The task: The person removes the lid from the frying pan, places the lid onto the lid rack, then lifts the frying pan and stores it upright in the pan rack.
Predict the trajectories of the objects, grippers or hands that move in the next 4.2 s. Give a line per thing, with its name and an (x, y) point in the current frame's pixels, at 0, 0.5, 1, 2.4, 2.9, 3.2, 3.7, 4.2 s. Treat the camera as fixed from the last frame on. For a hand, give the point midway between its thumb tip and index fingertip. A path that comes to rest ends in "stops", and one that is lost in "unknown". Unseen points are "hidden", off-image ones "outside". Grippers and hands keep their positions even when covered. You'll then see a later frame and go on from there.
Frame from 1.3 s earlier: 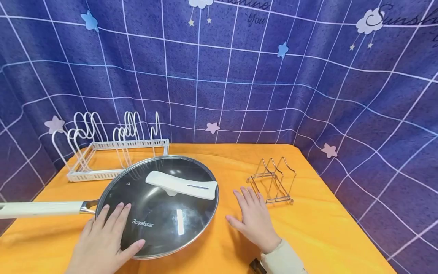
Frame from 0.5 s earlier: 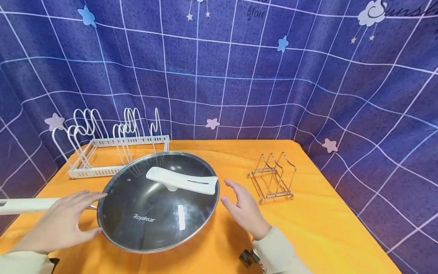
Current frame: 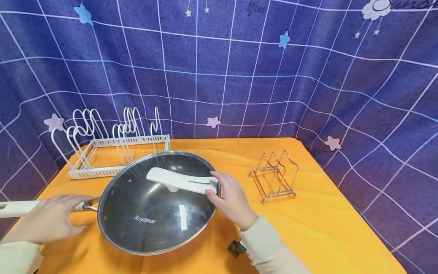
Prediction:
left hand: (86, 213) (87, 206) (83, 207) (74, 211) (70, 210) (71, 210) (66, 206) (65, 207)
right hand: (204, 181) (193, 185) (190, 187) (193, 191) stops

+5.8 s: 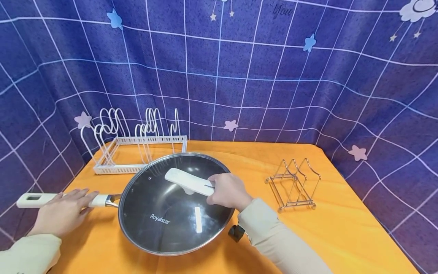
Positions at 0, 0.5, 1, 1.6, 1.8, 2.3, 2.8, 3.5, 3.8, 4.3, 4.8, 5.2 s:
glass lid with white handle: (178, 202) (178, 201) (179, 202) (182, 192) (183, 183) (197, 170) (213, 163) (244, 154) (254, 151) (271, 148) (290, 146) (306, 147)
left hand: (93, 199) (88, 203) (92, 199) (91, 200) (90, 201) (90, 202) (90, 201) (99, 198) (111, 192) (138, 184) (164, 176) (186, 173)
right hand: (205, 192) (203, 189) (203, 189) (206, 183) (208, 180) (222, 174) (238, 171) (266, 169) (275, 167) (293, 167) (310, 164) (325, 164)

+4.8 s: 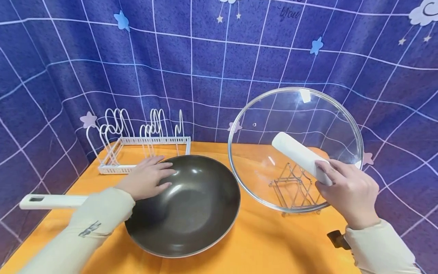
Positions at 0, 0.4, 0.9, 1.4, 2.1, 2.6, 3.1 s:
glass lid with white handle: (296, 150) (313, 151) (328, 152) (346, 150) (375, 152) (385, 155) (397, 158)
left hand: (169, 178) (190, 175) (208, 176) (232, 177) (256, 180) (275, 186) (285, 187)
right hand: (316, 169) (332, 169) (352, 169) (368, 168) (400, 169) (411, 172) (427, 175)

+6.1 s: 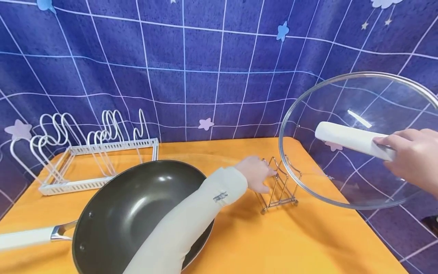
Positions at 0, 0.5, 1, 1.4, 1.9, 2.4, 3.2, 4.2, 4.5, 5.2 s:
glass lid with white handle: (361, 140) (364, 143) (359, 145) (356, 147) (348, 154) (344, 157) (342, 163) (337, 169) (336, 168) (331, 165)
right hand: (381, 147) (376, 149) (372, 151) (368, 153) (363, 157) (357, 158) (353, 165) (349, 168) (348, 167) (340, 163)

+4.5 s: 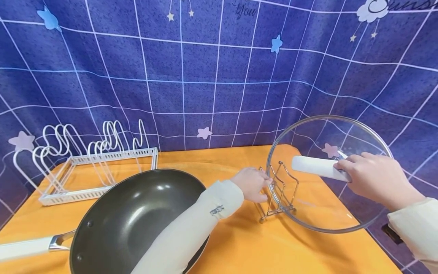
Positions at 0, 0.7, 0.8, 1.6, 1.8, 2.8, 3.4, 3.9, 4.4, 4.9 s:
glass lid with white handle: (329, 174) (325, 171) (325, 171) (324, 170) (323, 170) (321, 168) stops
right hand: (341, 173) (333, 168) (332, 168) (330, 168) (330, 167) (325, 165) (322, 164) (322, 165) (321, 167) (320, 180)

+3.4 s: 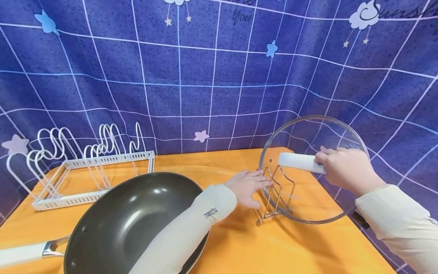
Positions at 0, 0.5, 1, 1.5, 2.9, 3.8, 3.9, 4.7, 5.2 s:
right hand: (317, 166) (317, 166) (317, 169) (315, 181) (305, 192) (303, 195) (301, 195) (266, 196) (227, 212)

